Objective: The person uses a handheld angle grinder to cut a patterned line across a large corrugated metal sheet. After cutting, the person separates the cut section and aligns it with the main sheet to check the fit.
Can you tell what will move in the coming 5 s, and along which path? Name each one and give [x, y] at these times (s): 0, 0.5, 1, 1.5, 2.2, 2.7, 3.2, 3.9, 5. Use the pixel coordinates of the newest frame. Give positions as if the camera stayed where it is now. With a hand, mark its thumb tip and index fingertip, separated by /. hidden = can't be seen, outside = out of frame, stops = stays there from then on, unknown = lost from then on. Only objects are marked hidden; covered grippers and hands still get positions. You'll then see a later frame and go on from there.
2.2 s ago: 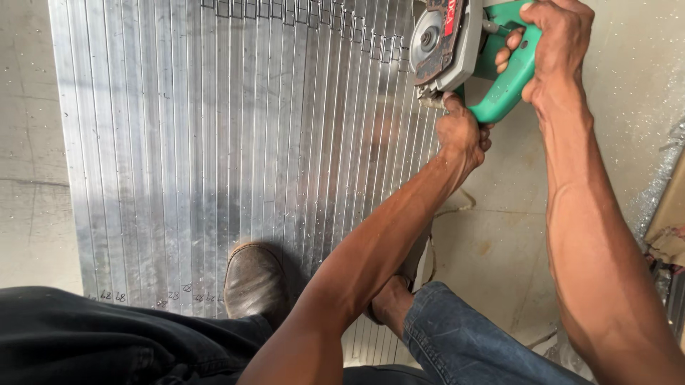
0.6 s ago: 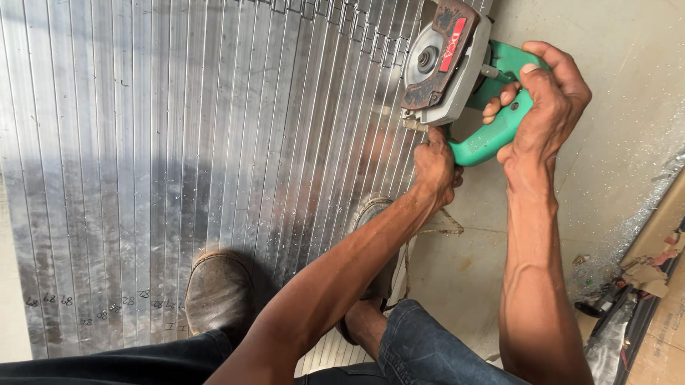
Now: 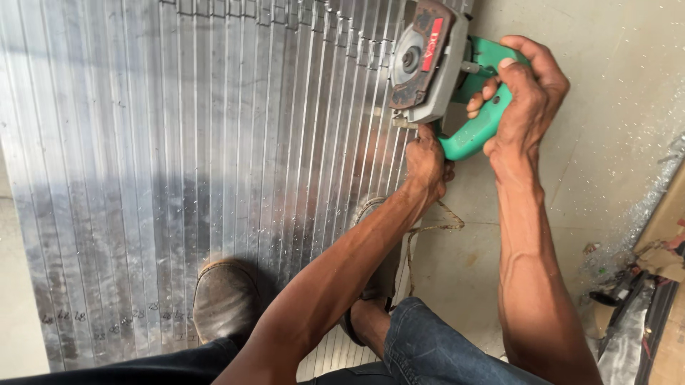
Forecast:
green handheld power cutter: [449, 75] [450, 77] [468, 82] [458, 81] [456, 80] [473, 74] [468, 77] [462, 79] [457, 81]
left hand: [417, 115]/[438, 146] [417, 118]/[438, 145] [433, 126]/[461, 151] [426, 123]/[449, 149] [423, 120]/[444, 147] [435, 122]/[459, 148] [433, 120]/[459, 147] [428, 121]/[456, 146] [425, 121]/[454, 145]
right hand: [507, 64]/[500, 43] [507, 71]/[501, 49] [529, 70]/[520, 47] [518, 69]/[510, 50] [513, 74]/[507, 54] [534, 64]/[525, 42] [527, 67]/[519, 47] [520, 69]/[512, 48] [512, 75]/[505, 55]

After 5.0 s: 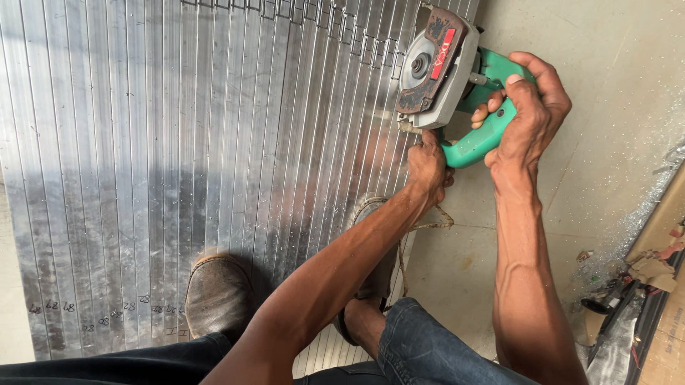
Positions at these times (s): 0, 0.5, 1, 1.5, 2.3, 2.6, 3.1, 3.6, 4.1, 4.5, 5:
green handheld power cutter: [460, 83] [474, 84] [468, 83] [465, 82] [461, 85] [472, 84] [473, 84] [472, 84] [471, 83] [480, 82] [478, 87]
left hand: [426, 123]/[454, 147] [438, 129]/[463, 153] [431, 125]/[453, 152] [431, 124]/[455, 149] [429, 126]/[453, 148] [435, 129]/[462, 151] [439, 127]/[461, 151] [438, 125]/[460, 150] [436, 125]/[456, 150] [440, 128]/[468, 151] [443, 128]/[470, 151]
right hand: [515, 79]/[509, 59] [536, 76]/[528, 55] [525, 75]/[517, 56] [523, 76]/[515, 55] [517, 79]/[512, 58] [532, 76]/[524, 56] [532, 78]/[524, 57] [530, 77]/[524, 57] [527, 80]/[522, 59] [539, 78]/[533, 55] [538, 79]/[529, 59]

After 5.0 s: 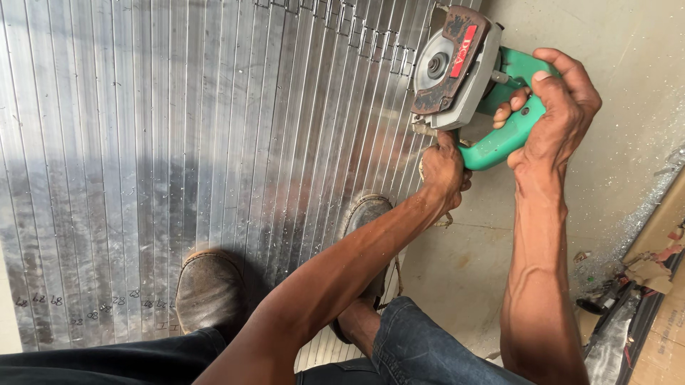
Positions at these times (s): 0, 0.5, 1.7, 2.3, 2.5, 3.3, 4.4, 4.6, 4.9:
green handheld power cutter: [479, 83] [472, 93] [468, 97] [480, 98] [481, 97] [477, 98] [488, 90] stops
left hand: [442, 125]/[469, 150] [437, 135]/[454, 160] [435, 136]/[454, 158] [444, 138]/[470, 159] [443, 137]/[469, 159] [442, 139]/[462, 159] [450, 132]/[476, 155] [448, 130]/[474, 155] [448, 130]/[470, 154]
right hand: [542, 77]/[533, 56] [531, 92]/[525, 69] [523, 101]/[522, 76] [541, 96]/[535, 75] [540, 97]/[536, 75] [535, 101]/[531, 79] [549, 88]/[544, 67] stops

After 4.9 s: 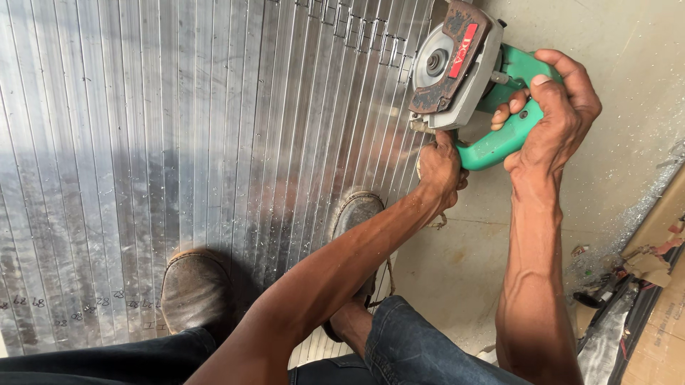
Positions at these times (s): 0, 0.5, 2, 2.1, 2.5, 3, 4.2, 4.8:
green handheld power cutter: [477, 82] [474, 83] [534, 35] [547, 36] [546, 5] outside [544, 37] [494, 88]
yellowish twisted power cord: [441, 222] [441, 222] [441, 222] [441, 222] [463, 129] [558, 235] [431, 183] [431, 183]
left hand: [440, 125]/[463, 150] [438, 125]/[461, 150] [512, 78]/[563, 84] [518, 69]/[561, 71] [545, 38]/[579, 40] [543, 44]/[598, 42] [507, 101]/[559, 117] [450, 138]/[489, 151]

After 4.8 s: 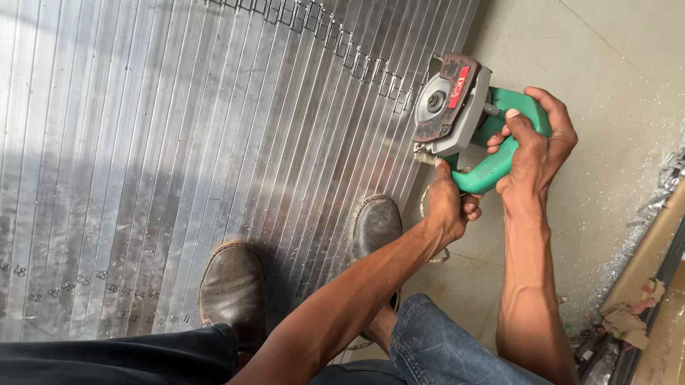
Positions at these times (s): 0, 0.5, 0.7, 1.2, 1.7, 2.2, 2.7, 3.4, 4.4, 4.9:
green handheld power cutter: [474, 118] [471, 119] [469, 119] [467, 118] [467, 118] [464, 121] [480, 104] [476, 107] [470, 111] [486, 114]
left hand: [437, 161]/[470, 175] [432, 159]/[464, 175] [432, 158]/[462, 174] [428, 156]/[457, 174] [428, 155]/[456, 172] [426, 156]/[453, 174] [442, 147]/[466, 166] [436, 145]/[459, 164] [431, 149]/[457, 167] [447, 154]/[473, 172]
right hand: [510, 115]/[525, 91] [504, 119]/[520, 95] [504, 121]/[520, 98] [500, 123]/[516, 99] [499, 124]/[515, 101] [499, 128]/[518, 101] [519, 107]/[534, 76] [510, 115]/[527, 85] [505, 123]/[520, 94] [524, 118]/[540, 87]

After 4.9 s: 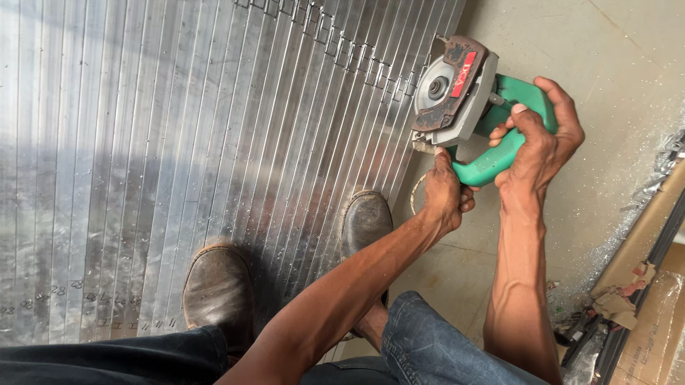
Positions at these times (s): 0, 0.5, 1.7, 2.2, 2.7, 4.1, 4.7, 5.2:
green handheld power cutter: [477, 107] [475, 104] [483, 104] [482, 95] [480, 94] [489, 96] stops
left hand: [437, 149]/[464, 167] [431, 143]/[457, 165] [439, 145]/[464, 167] [440, 137]/[464, 159] [438, 135]/[462, 157] [448, 137]/[471, 158] [445, 139]/[467, 159] [442, 137]/[463, 160]
right hand: [517, 114]/[535, 79] [511, 116]/[529, 82] [522, 115]/[540, 81] [523, 105]/[540, 69] [518, 106]/[536, 71] [533, 103]/[551, 66] [527, 107]/[545, 74] [525, 113]/[542, 78]

